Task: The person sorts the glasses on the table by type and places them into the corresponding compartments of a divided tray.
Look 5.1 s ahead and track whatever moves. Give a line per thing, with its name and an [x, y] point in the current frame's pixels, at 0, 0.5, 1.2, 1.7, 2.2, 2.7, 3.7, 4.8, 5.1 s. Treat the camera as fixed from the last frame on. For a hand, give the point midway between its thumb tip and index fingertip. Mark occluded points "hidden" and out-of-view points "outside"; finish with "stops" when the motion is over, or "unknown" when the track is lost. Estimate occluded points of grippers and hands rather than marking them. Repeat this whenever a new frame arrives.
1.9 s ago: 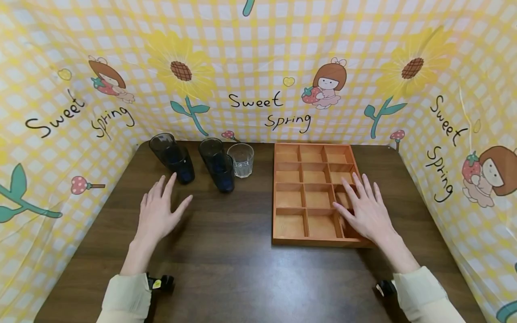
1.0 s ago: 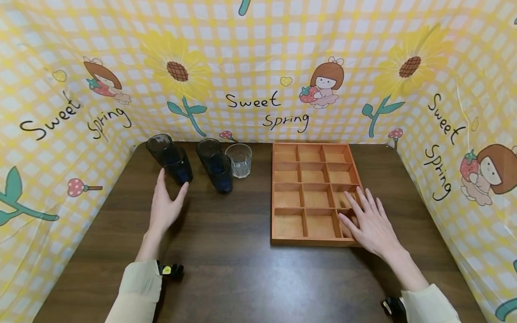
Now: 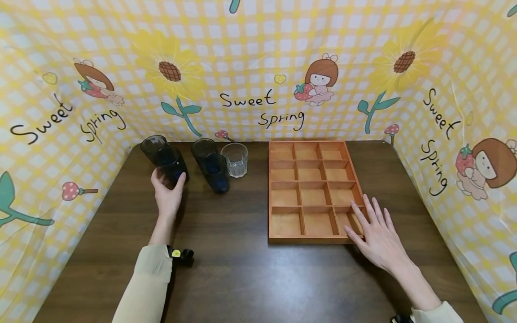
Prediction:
smoky dark glass tumbler: [170, 166] [170, 165] [170, 166] [172, 171] [173, 182] [189, 189] [257, 171] [280, 143] [281, 139]
left hand: [163, 170] [166, 166] [167, 163] [172, 169] [174, 179] [185, 184] [252, 169] [272, 140] [275, 135]

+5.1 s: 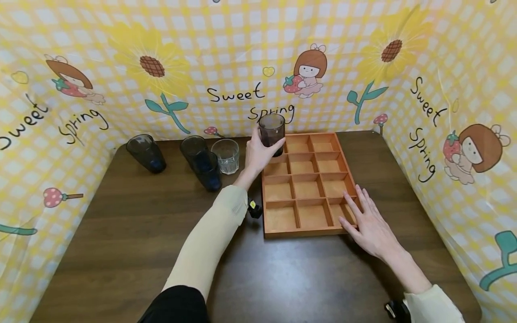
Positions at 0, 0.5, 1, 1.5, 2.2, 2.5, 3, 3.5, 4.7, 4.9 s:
left hand: [266, 130] [267, 127] [269, 135] [270, 137] [263, 153] [253, 174] [227, 188] [198, 186] [201, 170] [201, 170]

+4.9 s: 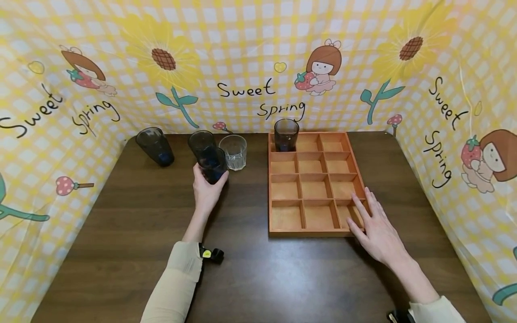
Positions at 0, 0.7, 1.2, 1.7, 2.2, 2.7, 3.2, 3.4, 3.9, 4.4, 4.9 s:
smoky dark glass tumbler: [213, 165] [217, 169] [230, 173] [243, 171] [256, 165] [275, 154] [279, 151] [280, 151] [281, 156] stops
left hand: [208, 165] [211, 170] [223, 175] [235, 171] [250, 165] [266, 154] [271, 150] [272, 149] [273, 158] [270, 161] [238, 174]

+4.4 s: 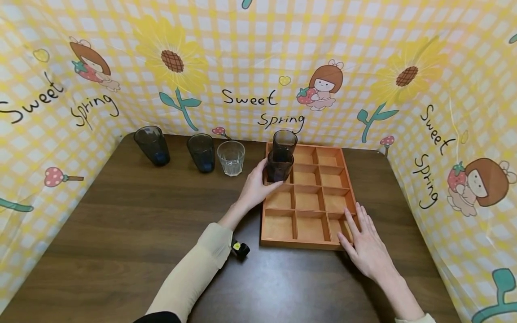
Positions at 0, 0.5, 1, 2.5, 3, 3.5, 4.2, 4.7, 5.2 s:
smoky dark glass tumbler: [152, 145] [152, 145] [152, 145] [153, 146] [152, 144] [150, 146] [158, 154] [173, 164] [196, 174]
left hand: [267, 169] [236, 179] [191, 174] [149, 152] [148, 145] [148, 143] [156, 153] [169, 161] [190, 171]

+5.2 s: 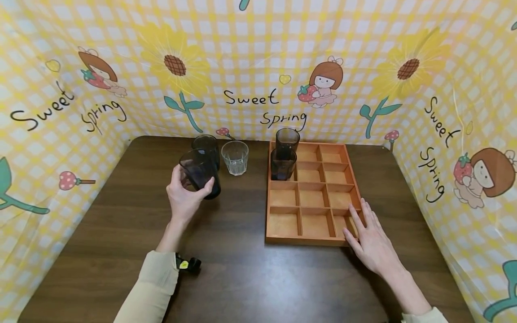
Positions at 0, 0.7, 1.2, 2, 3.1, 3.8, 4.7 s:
smoky dark glass tumbler: [200, 173] [246, 180] [277, 179] [285, 180] [287, 187] stops
left hand: [194, 171] [240, 180] [268, 180] [278, 180] [279, 188] [239, 177] [194, 167]

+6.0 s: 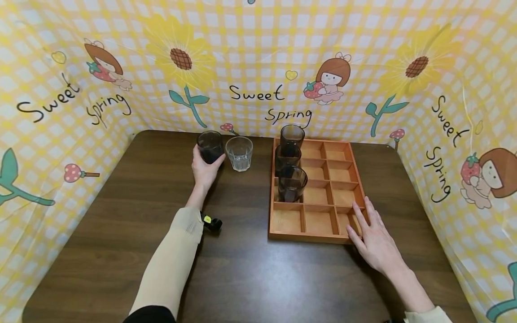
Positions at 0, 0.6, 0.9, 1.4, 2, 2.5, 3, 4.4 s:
smoky dark glass tumbler: [211, 147] [209, 150] [213, 155] [237, 166] [260, 188] [269, 196] [277, 197] [288, 212]
left hand: [205, 148] [203, 149] [208, 154] [233, 166] [253, 189] [263, 196] [272, 197] [279, 211]

